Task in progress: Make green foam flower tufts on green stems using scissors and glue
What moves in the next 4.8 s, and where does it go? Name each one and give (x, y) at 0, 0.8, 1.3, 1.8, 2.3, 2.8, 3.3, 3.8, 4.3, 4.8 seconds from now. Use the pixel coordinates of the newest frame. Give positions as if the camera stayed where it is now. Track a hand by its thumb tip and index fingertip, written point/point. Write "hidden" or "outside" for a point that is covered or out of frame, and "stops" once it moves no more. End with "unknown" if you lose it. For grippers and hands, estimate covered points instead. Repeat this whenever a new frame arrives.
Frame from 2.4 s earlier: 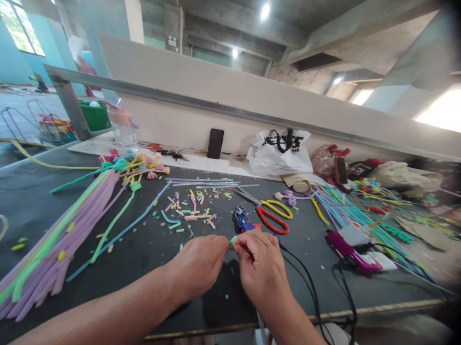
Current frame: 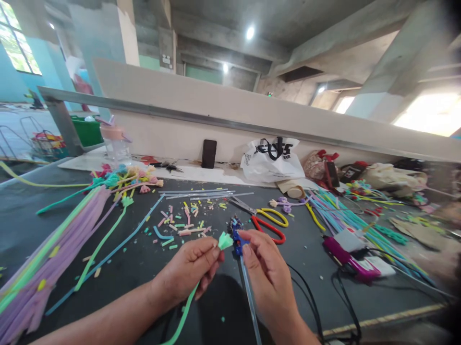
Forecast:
green flower tuft on green stem: (225, 241) (219, 236) (225, 243) (226, 245) (226, 243) (226, 248) (222, 241) (217, 238) (215, 237) (223, 245)
left hand: (222, 247)/(221, 264) (217, 242)/(215, 259) (223, 249)/(218, 268) (224, 250)/(219, 270) (223, 251)/(218, 269) (222, 254)/(220, 272) (212, 253)/(210, 269) (210, 249)/(211, 263) (210, 248)/(209, 264) (217, 254)/(213, 271)
right hand: (245, 247)/(238, 234) (231, 256)/(225, 248) (229, 251)/(229, 257) (232, 255)/(231, 258) (232, 254)/(232, 257) (236, 252)/(234, 257) (236, 251)/(231, 240) (227, 259)/(223, 240) (224, 263)/(218, 241) (232, 250)/(231, 253)

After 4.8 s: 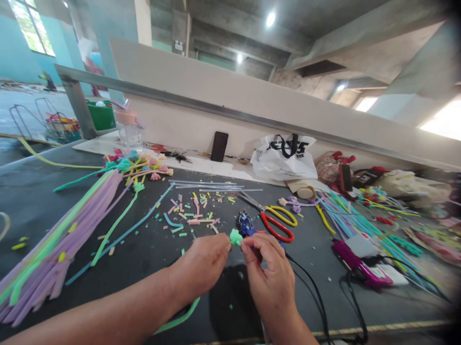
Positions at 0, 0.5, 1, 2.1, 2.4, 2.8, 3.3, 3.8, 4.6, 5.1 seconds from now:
green flower tuft on green stem: (236, 238) (226, 219) (239, 239) (225, 221) (225, 218) (219, 211) stops
blue hot glue gun: (247, 228) (247, 228) (247, 228) (254, 238) (255, 234) (287, 238) (267, 248) (265, 249) (263, 250) (263, 239)
left hand: (230, 247)/(225, 262) (226, 224)/(227, 237) (234, 237)/(232, 249) (225, 228)/(225, 236) (227, 228)/(227, 235) (222, 218)/(220, 225) (222, 217)/(219, 224) (222, 218)/(219, 226) (221, 219)/(218, 227) (219, 217)/(220, 224)
right hand: (246, 244)/(244, 246) (234, 254)/(233, 261) (249, 245)/(243, 226) (266, 251)/(256, 227) (266, 244)/(260, 219) (263, 243)/(255, 236) (242, 250)/(245, 248) (241, 250)/(247, 252) (240, 252)/(247, 256) unknown

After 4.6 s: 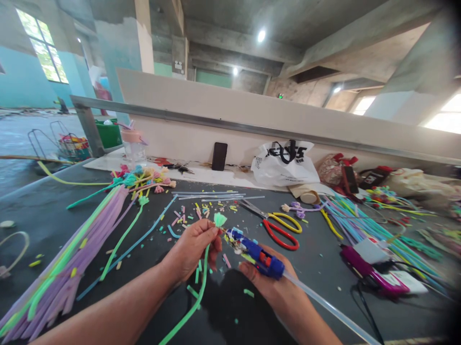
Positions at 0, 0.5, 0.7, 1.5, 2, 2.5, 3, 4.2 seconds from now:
green flower tuft on green stem: (219, 221) (219, 221) (219, 221) (222, 226) (227, 232) (228, 233) (230, 237) (231, 243)
blue hot glue gun: (262, 259) (263, 248) (263, 245) (257, 254) (249, 237) stops
short green fuzzy piece: (249, 292) (249, 292) (249, 292) (249, 292) (247, 294) (231, 271) hidden hidden
left hand: (221, 229)/(219, 238) (220, 227)/(221, 234) (219, 229)/(222, 235) (223, 234)/(225, 242) (226, 238)/(227, 248) (227, 240)/(228, 249) (229, 244)/(229, 252) (234, 257)/(228, 269)

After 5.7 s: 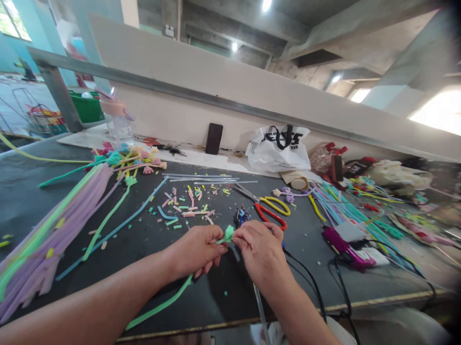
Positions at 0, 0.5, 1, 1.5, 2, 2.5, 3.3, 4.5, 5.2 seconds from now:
green flower tuft on green stem: (228, 234) (229, 236) (229, 236) (227, 237) (229, 239) (228, 239) (224, 218) (245, 222) (217, 240)
left hand: (225, 248)/(220, 252) (225, 250)/(223, 254) (224, 247)/(219, 256) (222, 247)/(215, 253) (216, 258)/(220, 256) (222, 244)/(225, 254) (218, 222)/(218, 234) (227, 233)/(222, 239) (220, 220)/(224, 228)
right hand: (237, 233)/(233, 241) (239, 232)/(235, 241) (239, 234)/(234, 242) (238, 236)/(233, 244) (240, 236)/(235, 244) (238, 236)/(233, 246) (247, 226)/(246, 249) (238, 233)/(232, 242) (222, 245)/(217, 255)

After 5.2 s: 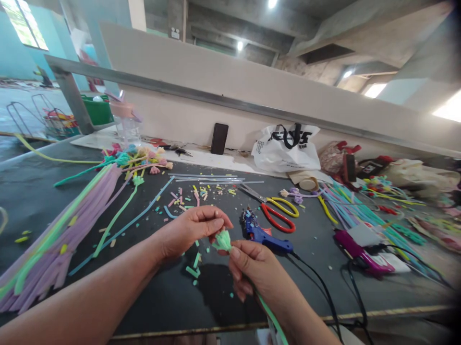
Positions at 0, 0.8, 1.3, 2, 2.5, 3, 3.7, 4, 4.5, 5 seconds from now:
green flower tuft on green stem: (223, 241) (226, 240) (224, 242) (223, 241) (222, 238) (221, 238) (235, 231) (232, 236) stops
left hand: (227, 222)/(230, 229) (225, 241)/(234, 232) (221, 245)/(232, 241) (218, 251)/(231, 245) (220, 245)/(229, 241) (219, 241)/(229, 237) (231, 230)/(232, 221) (234, 228)/(232, 225) (234, 230)/(229, 226) (235, 237)/(228, 222)
right hand: (229, 247)/(223, 257) (231, 241)/(222, 254) (223, 247)/(218, 259) (223, 247)/(222, 264) (234, 234)/(226, 267) (225, 241)/(222, 243) (242, 234)/(236, 237) (250, 226)/(235, 236) (238, 233)/(236, 227) (229, 236)/(231, 226)

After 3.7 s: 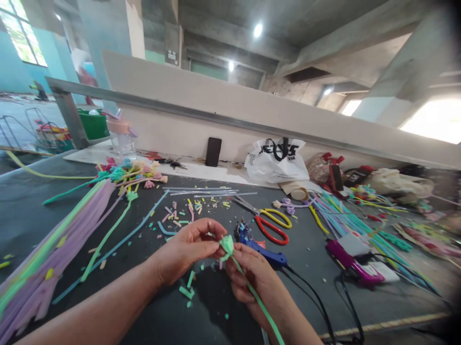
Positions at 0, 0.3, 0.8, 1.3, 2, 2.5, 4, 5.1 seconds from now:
green flower tuft on green stem: (228, 246) (225, 251) (221, 250) (223, 251) (234, 247) (229, 240) (222, 231) (220, 226)
short green fuzzy piece: (225, 258) hidden hidden hidden hidden hidden hidden (248, 243)
left hand: (223, 245)/(225, 236) (227, 244)/(225, 240) (226, 246)/(222, 241) (228, 253)/(221, 237) (230, 250)/(230, 261) (223, 244)/(222, 253) (217, 237)/(213, 244) (217, 230)/(213, 233)
right hand: (234, 249)/(229, 253) (242, 241)/(228, 251) (231, 248)/(229, 242) (222, 252)/(224, 241) (239, 251)/(239, 235) (225, 255)/(222, 246) (210, 276)/(207, 276) (243, 245)/(242, 239)

